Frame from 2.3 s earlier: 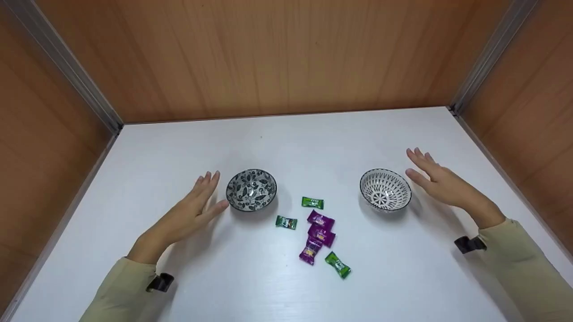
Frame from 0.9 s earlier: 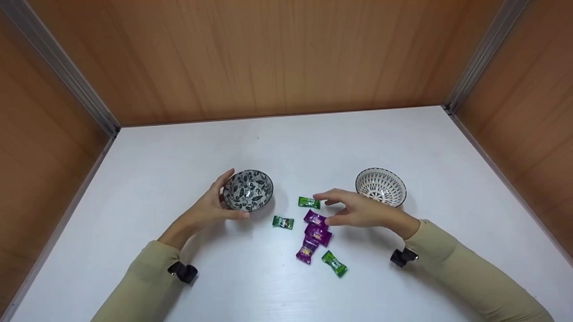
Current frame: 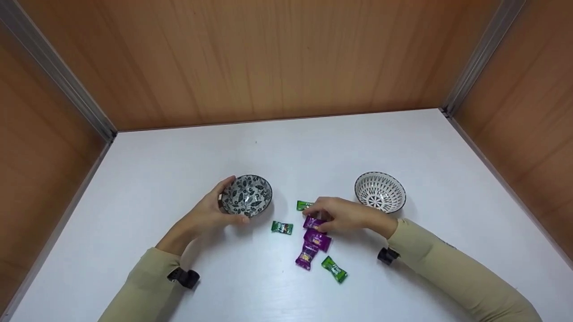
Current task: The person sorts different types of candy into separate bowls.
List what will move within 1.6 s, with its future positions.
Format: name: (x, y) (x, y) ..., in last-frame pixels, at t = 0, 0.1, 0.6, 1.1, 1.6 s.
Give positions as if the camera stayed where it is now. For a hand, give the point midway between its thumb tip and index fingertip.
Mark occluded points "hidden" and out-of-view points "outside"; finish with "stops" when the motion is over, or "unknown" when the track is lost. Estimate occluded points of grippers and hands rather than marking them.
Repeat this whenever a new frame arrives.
purple wrapped candy: (314, 224) (314, 224) (316, 224) (313, 222) (303, 214)
right hand: (306, 222) (307, 223) (309, 226) (306, 221) (297, 214)

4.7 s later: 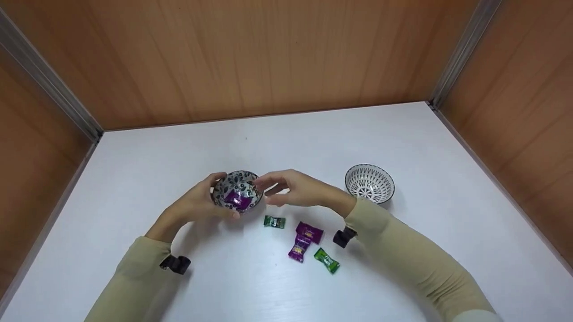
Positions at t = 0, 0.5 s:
right hand: (256, 193) (293, 220)

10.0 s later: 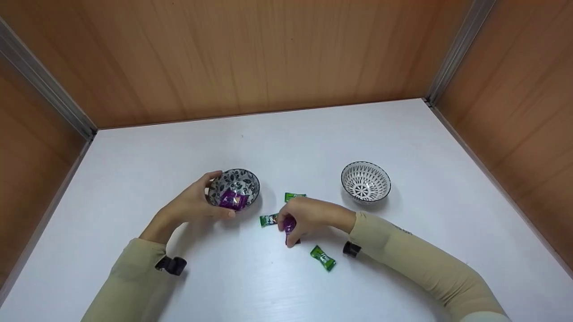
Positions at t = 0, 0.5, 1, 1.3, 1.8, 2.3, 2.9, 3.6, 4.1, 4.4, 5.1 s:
purple wrapped candy: (291, 230) (291, 227) (289, 226) (280, 221) (260, 204) (246, 195) (239, 180) (238, 181) (243, 188) stops
right hand: (280, 240) (281, 238) (281, 236) (272, 230) (256, 206) (246, 191) (243, 175) (240, 177) (243, 167) (244, 167) (254, 166)

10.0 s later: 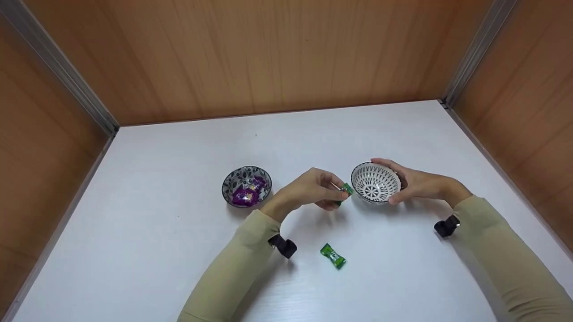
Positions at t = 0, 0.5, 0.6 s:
dark green wrapped candy: (345, 192) (354, 186) (356, 185)
left hand: (343, 197) (352, 189) (353, 188)

